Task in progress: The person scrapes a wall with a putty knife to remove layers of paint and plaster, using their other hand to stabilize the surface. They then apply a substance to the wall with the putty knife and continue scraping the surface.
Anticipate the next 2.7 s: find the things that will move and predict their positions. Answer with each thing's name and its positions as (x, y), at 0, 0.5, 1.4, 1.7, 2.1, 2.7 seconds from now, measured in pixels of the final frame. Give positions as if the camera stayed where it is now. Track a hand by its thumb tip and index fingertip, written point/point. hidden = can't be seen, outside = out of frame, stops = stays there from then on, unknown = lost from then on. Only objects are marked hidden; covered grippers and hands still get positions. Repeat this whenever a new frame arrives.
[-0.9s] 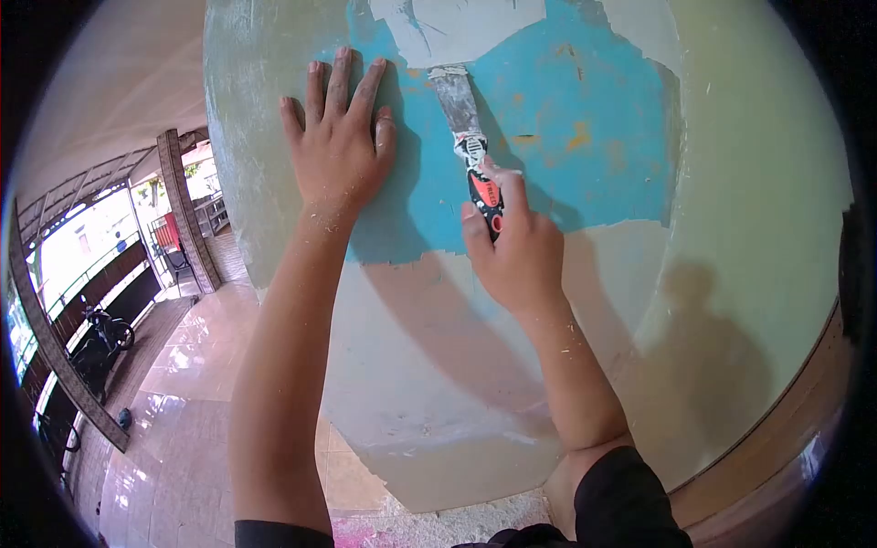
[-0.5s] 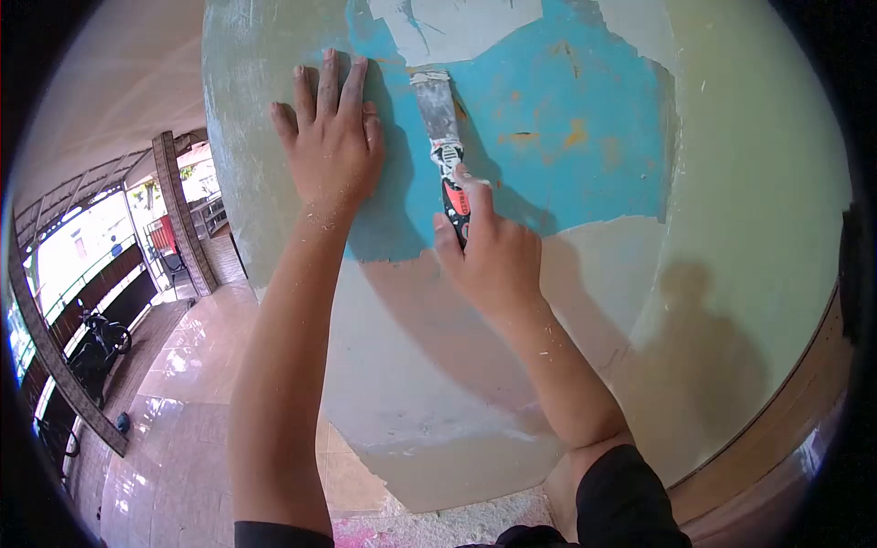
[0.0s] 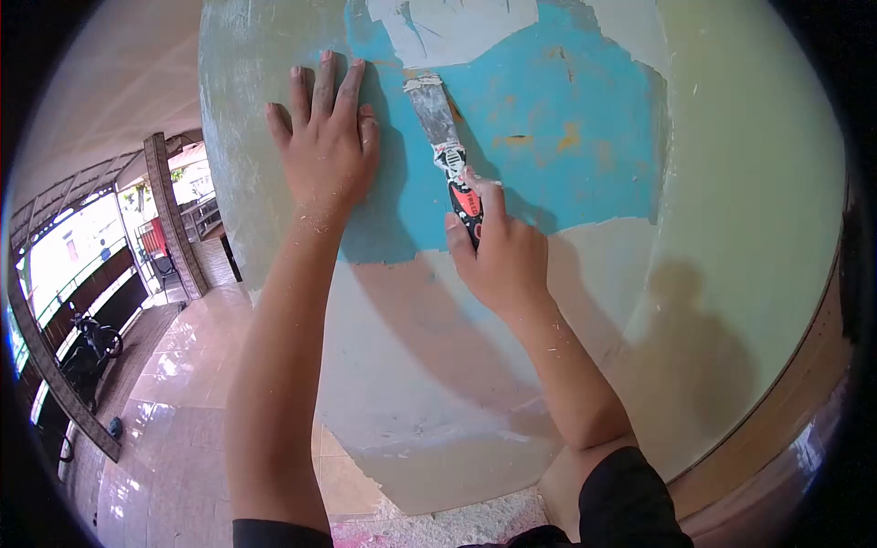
putty knife with red and black handle: (449, 158) (539, 128) (572, 28) outside (567, 27) (574, 96)
right hand: (453, 219)/(470, 176) (548, 175)/(561, 140) (583, 62)/(592, 49) outside outside (571, 140)/(586, 111)

